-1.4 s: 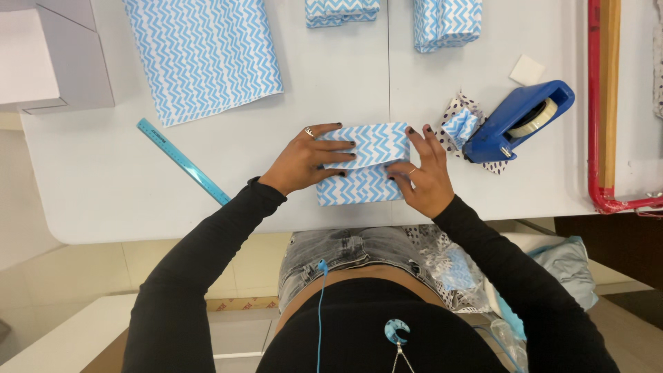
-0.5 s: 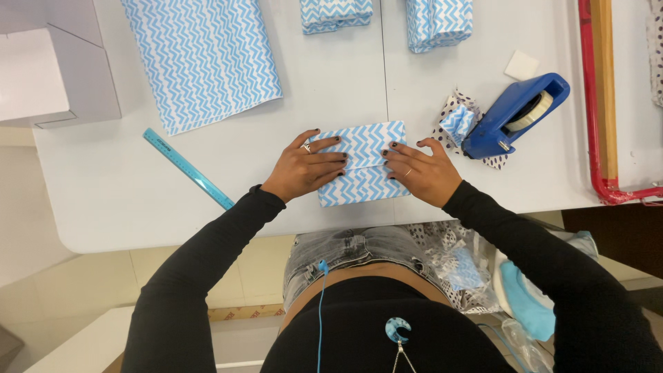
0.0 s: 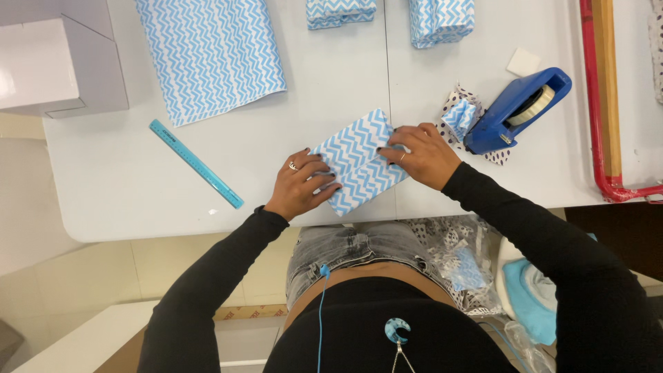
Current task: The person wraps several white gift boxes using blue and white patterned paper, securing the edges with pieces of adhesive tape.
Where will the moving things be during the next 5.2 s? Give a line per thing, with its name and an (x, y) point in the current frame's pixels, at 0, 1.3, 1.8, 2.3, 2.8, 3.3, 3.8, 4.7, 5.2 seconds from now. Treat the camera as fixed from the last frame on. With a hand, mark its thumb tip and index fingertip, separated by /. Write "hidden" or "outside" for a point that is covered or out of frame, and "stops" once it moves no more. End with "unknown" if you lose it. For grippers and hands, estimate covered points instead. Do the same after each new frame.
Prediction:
box wrapped in blue chevron paper: (357, 163) (365, 175) (367, 173) (364, 172) (364, 172) (365, 172) (365, 171) (362, 172) (369, 173)
piece of clear adhesive tape: hidden hidden hidden (505, 133) (485, 148) (444, 146) (380, 180) (375, 180) (377, 185)
left hand: (340, 184)/(334, 179) (373, 213)/(364, 156) (375, 213)/(363, 148) (376, 212)/(363, 147) (376, 212)/(363, 147) (376, 210)/(364, 146) (373, 210)/(367, 152) (372, 209)/(376, 159) (373, 168)/(371, 162)
right hand: (389, 159)/(385, 152) (381, 207)/(367, 153) (528, 148)/(534, 140) (511, 136)/(508, 139) (485, 150)/(486, 150) (442, 147)/(453, 149) (386, 181)/(393, 182) (381, 181)/(385, 179) (392, 193)/(398, 187)

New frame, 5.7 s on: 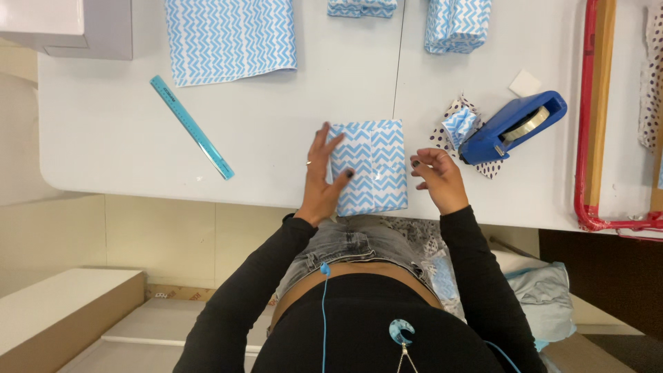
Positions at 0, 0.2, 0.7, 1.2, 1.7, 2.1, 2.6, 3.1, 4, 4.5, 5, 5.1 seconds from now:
box wrapped in blue chevron paper: (368, 167) (368, 167) (351, 145) (297, 124) (207, 115) (204, 103) (147, 58) (71, 51) stops
white gift box: (70, 28) (70, 28) (70, 28) (70, 28) (70, 28) (77, 10) (59, 136) (64, 154) stops
sheet of blue chevron wrapping paper: (231, 39) (231, 39) (231, 39) (231, 39) (231, 39) (231, 39) (231, 39) (231, 39) outside (442, 68) (409, 175) (400, 187)
left hand: (352, 167)/(345, 133) (327, 174)/(331, 186) (347, 174)/(296, 137) (104, 68)/(97, 87) (23, 58)/(14, 55) outside (8, 152)/outside (18, 167)/outside (237, 86)/(231, 50) (268, 94)/(275, 63) (209, 113)/(187, 100) (147, 156)/(167, 166)
right hand: (416, 165)/(420, 153) (402, 133)/(410, 115) (395, 157)/(399, 118) (328, 133)/(318, 127) (222, 112)/(236, 116) (216, 102)/(228, 101) (160, 45)/(163, 30) (150, 32)/(164, 15) (272, 1)/(270, 2) (453, 165)/(459, 155) (405, 284)/(400, 288) (413, 296)/(399, 298)

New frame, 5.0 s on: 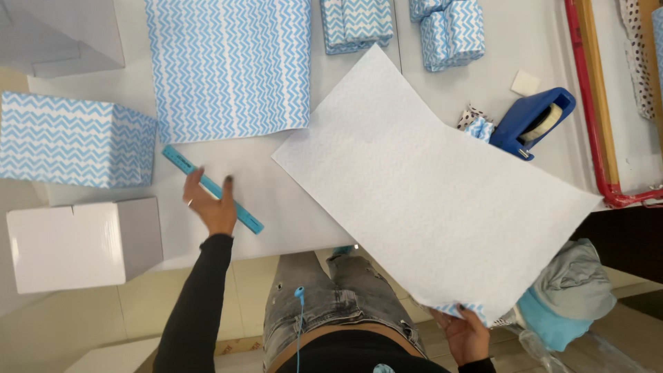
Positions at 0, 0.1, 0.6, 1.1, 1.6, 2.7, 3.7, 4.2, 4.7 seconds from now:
white gift box: (81, 245) (81, 245) (81, 245) (81, 245) (68, 253) (363, 166) (400, 172) (405, 207) (405, 207)
sheet of blue chevron wrapping paper: (430, 192) (425, 206) (389, 196) (368, 172) (362, 153) (357, 212) (357, 212) (358, 205) (365, 225)
left hand: (227, 177)/(200, 169) (170, 234)/(190, 239) (275, 206)/(234, 192) (263, 136)/(257, 131) (19, 239)/outside (317, 186)/(308, 161) (349, 208)/(314, 180) (322, 292)/(328, 242) (298, 288)/(300, 289)
right hand: (458, 306)/(455, 312) (473, 318)/(460, 324) (428, 247)/(467, 241) (345, 232)/(349, 202) (275, 198)/(284, 171) (403, 192)/(414, 165) (394, 216)/(409, 178) (423, 268)/(401, 234) (452, 270)/(448, 269)

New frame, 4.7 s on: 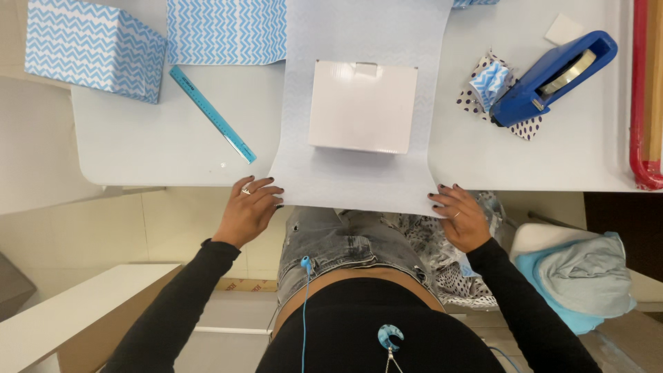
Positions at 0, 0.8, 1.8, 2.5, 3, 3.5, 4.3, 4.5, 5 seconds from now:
white gift box: (364, 108) (364, 108) (357, 129) (355, 115) stops
sheet of blue chevron wrapping paper: (357, 161) (361, 89) (359, 91) (358, 87) (357, 111) (358, 107) (351, 101) (354, 104) (354, 130)
left hand: (277, 203)/(279, 203) (327, 181)/(333, 157) (310, 134)/(317, 125) (271, 180)/(273, 171) (281, 142)/(276, 136) (355, 202)/(369, 167) (364, 183)/(376, 155) (360, 187)/(375, 157) (370, 177)/(378, 137)
right hand: (436, 212)/(432, 210) (436, 168)/(437, 173) (403, 168)/(402, 155) (416, 250)/(409, 214) (440, 171)/(440, 175) (441, 150)/(453, 141) (391, 54)/(399, 14) (400, 53)/(407, 47) (396, 118)/(395, 116)

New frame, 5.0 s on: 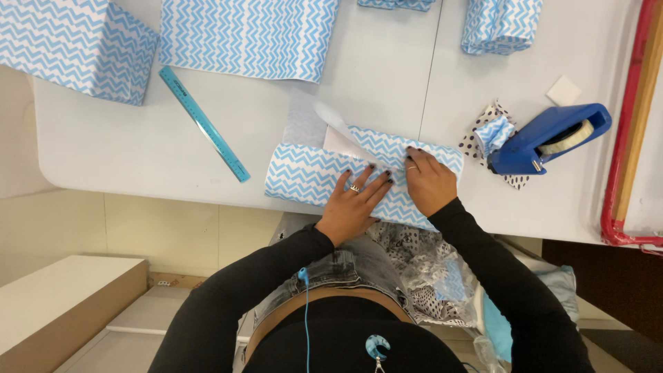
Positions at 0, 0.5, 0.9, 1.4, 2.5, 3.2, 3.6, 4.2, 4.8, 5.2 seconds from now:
white gift box: (344, 145) (344, 145) (344, 145) (344, 145) (344, 145) (344, 145) (344, 145) (344, 145) (363, 175) (360, 172)
sheet of blue chevron wrapping paper: (363, 166) (366, 182) (363, 145) (366, 189) (363, 192) (360, 193) (353, 194) (320, 199) (406, 122) (406, 122)
left hand: (374, 217)/(391, 183) (388, 201)/(389, 152) (381, 200)/(385, 163) (384, 196)/(372, 175) (369, 223)/(383, 196) (269, 120)/(283, 132) (356, 226)/(367, 202) (367, 255)/(348, 240) (311, 193)/(315, 150) (308, 188)/(319, 150)
right hand: (409, 163)/(408, 161) (422, 135)/(424, 132) (437, 101)/(436, 102) (402, 184)/(401, 179) (404, 186)/(399, 176) (387, 203)/(392, 185) (384, 196)/(391, 180) (427, 169)/(446, 143) (376, 218)/(395, 180) (375, 204)/(394, 172)

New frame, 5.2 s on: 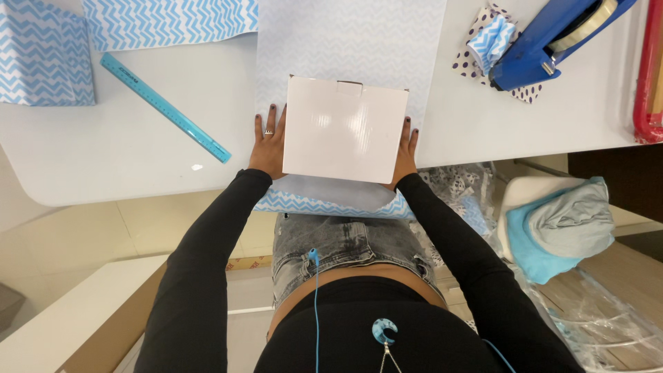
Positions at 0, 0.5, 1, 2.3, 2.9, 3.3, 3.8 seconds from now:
white gift box: (345, 130) (350, 112) (352, 104) (353, 105) stops
left hand: (295, 158)/(296, 115) (313, 151)/(300, 107) (317, 146)/(295, 98) (315, 150)/(293, 100) (316, 147)/(297, 101) (319, 145)/(298, 100) (300, 247)/(299, 177)
right hand: (370, 160)/(383, 121) (382, 143)/(385, 98) (380, 149)/(391, 95) (376, 139)/(396, 91) (378, 151)/(398, 94) (378, 153)/(399, 94) (425, 249)/(410, 182)

